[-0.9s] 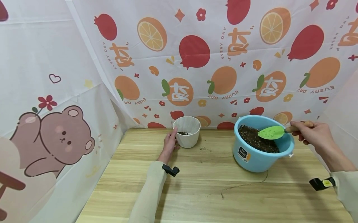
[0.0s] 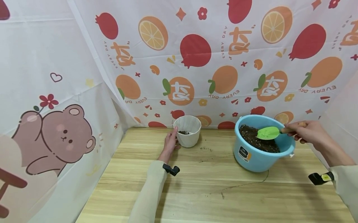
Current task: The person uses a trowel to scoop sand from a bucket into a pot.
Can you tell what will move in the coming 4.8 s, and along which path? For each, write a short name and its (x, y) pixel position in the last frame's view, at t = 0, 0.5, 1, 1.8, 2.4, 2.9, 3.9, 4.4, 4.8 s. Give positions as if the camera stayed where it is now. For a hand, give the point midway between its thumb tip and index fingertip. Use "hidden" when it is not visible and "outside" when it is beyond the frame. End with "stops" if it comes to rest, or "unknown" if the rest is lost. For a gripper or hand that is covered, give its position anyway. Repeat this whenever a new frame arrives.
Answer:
green trowel with wooden handle: (277, 132) (275, 131) (271, 131) (269, 131) (268, 131) stops
right hand: (275, 129) (272, 129) (269, 129) (267, 129) (265, 130) (265, 130) (265, 133) stops

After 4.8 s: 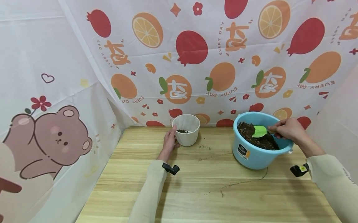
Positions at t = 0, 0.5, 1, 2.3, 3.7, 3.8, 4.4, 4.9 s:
green trowel with wooden handle: (265, 131) (265, 130) (265, 130) (263, 131) (267, 128) (267, 128) (267, 124) (263, 122)
right hand: (262, 130) (261, 131) (261, 130) (260, 130) (266, 127) (266, 126) (265, 122) (262, 122)

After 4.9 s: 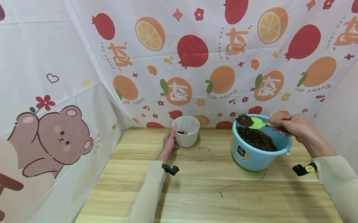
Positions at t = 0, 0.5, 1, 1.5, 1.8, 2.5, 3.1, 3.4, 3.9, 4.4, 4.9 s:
green trowel with wooden handle: (262, 124) (253, 122) (242, 120) (234, 121) (229, 120) (218, 117) (208, 119) (205, 119) (203, 121) (201, 121) (198, 123)
right hand: (261, 123) (251, 120) (241, 118) (232, 118) (228, 116) (215, 115) (205, 116) (202, 117) (200, 119) (197, 120) (193, 121)

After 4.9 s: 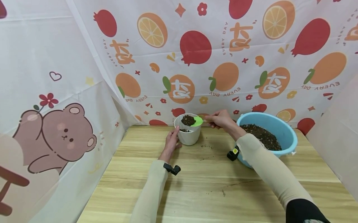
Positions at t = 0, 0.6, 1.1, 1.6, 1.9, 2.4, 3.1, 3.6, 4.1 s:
green trowel with wooden handle: (201, 121) (199, 121) (197, 122) (197, 123) (196, 124) stops
right hand: (196, 119) (194, 120) (192, 121) (190, 122) (190, 122) (190, 122) (189, 123) stops

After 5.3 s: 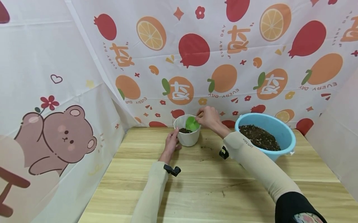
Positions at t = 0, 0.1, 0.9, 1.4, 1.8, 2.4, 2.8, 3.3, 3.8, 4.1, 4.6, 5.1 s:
green trowel with wooden handle: (195, 121) (194, 120) (199, 114) (211, 108) (225, 105) (245, 108) (255, 110) (266, 114) (274, 121) (277, 124) (278, 130) (279, 134)
right hand: (187, 117) (188, 116) (196, 110) (210, 103) (225, 100) (247, 103) (258, 105) (269, 110) (277, 118) (279, 121) (278, 127) (279, 129)

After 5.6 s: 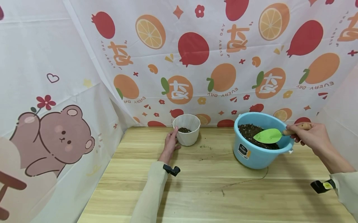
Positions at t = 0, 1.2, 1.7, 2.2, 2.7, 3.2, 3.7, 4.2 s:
green trowel with wooden handle: (279, 134) (272, 136) (272, 137) (270, 137) (269, 136) (267, 136) stops
right hand: (279, 131) (270, 134) (269, 134) (267, 134) (267, 134) (264, 134) (262, 135) (261, 137)

